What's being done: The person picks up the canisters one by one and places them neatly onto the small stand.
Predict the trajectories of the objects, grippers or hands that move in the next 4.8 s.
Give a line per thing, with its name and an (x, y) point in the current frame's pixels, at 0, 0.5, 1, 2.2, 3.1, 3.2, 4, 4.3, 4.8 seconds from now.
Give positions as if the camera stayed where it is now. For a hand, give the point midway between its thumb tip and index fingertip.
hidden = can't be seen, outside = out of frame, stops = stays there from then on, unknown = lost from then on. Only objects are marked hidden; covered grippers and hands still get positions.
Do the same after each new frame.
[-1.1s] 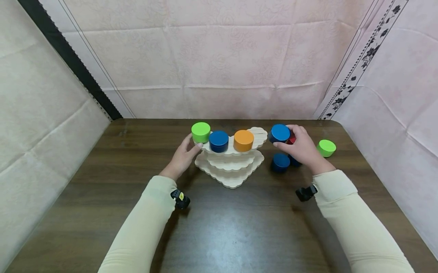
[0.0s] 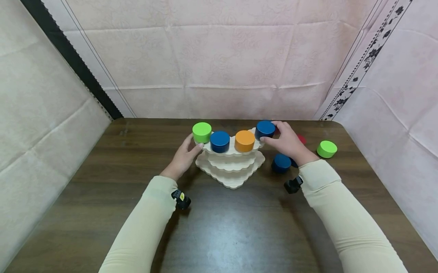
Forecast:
blue canister: (295, 164) (295, 164) (295, 164) (295, 164) (299, 157) (299, 157) (300, 157) (300, 157) (307, 156)
right hand: (264, 132) (262, 130) (272, 131) (295, 151) (297, 156) (297, 156) (296, 156) (298, 157) (303, 155)

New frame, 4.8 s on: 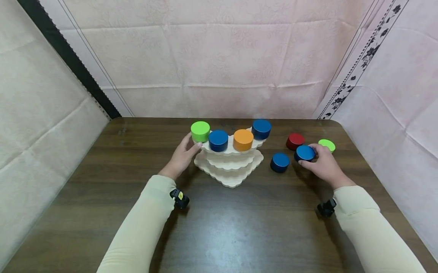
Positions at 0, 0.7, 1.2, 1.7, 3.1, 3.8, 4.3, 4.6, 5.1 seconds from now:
blue canister: (305, 155) (295, 152) (279, 156) (265, 159) (258, 157) (251, 156) stops
right hand: (301, 154) (293, 151) (277, 155) (264, 159) (257, 157) (253, 156) (251, 156) (251, 156) (256, 157)

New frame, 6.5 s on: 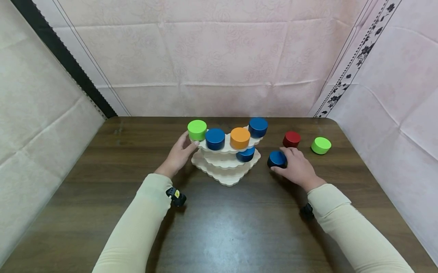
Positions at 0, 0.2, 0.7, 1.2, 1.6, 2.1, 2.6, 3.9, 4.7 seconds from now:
blue canister: (277, 160) (277, 160) (277, 160) (277, 160) (277, 160) (274, 162) (267, 166) (233, 167) (225, 164)
right hand: (275, 158) (276, 159) (277, 160) (277, 160) (277, 161) (275, 163) (267, 168) (233, 167) (227, 165)

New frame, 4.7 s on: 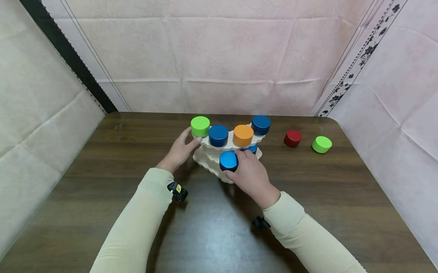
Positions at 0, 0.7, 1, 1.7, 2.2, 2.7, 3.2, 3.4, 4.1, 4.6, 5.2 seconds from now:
blue canister: (229, 162) (226, 161) (225, 159) (223, 155) stops
right hand: (229, 163) (227, 162) (225, 160) (224, 158) (223, 158) (229, 160) (242, 159) (248, 159) (268, 151) (279, 143) (288, 138)

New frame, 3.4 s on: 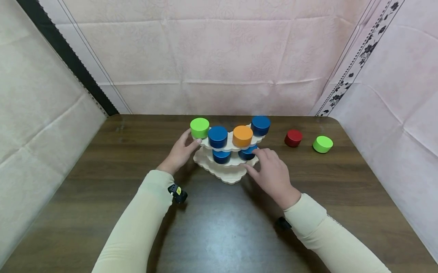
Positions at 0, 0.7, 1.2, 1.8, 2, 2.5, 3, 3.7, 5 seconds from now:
red canister: (293, 138) (293, 138) (293, 138) (292, 138) (292, 137) (292, 137) (293, 139) (289, 141) (274, 151)
right hand: (247, 159) (268, 151) (279, 143) (288, 138) (290, 138) (293, 139) (294, 140) (289, 141) (274, 152)

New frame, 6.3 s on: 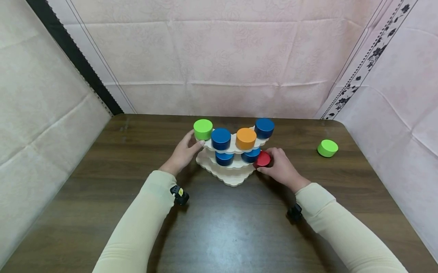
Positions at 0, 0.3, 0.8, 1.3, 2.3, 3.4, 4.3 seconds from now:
right hand: (261, 161) (257, 160) (254, 160) (254, 158) (291, 148) (326, 141) (328, 147)

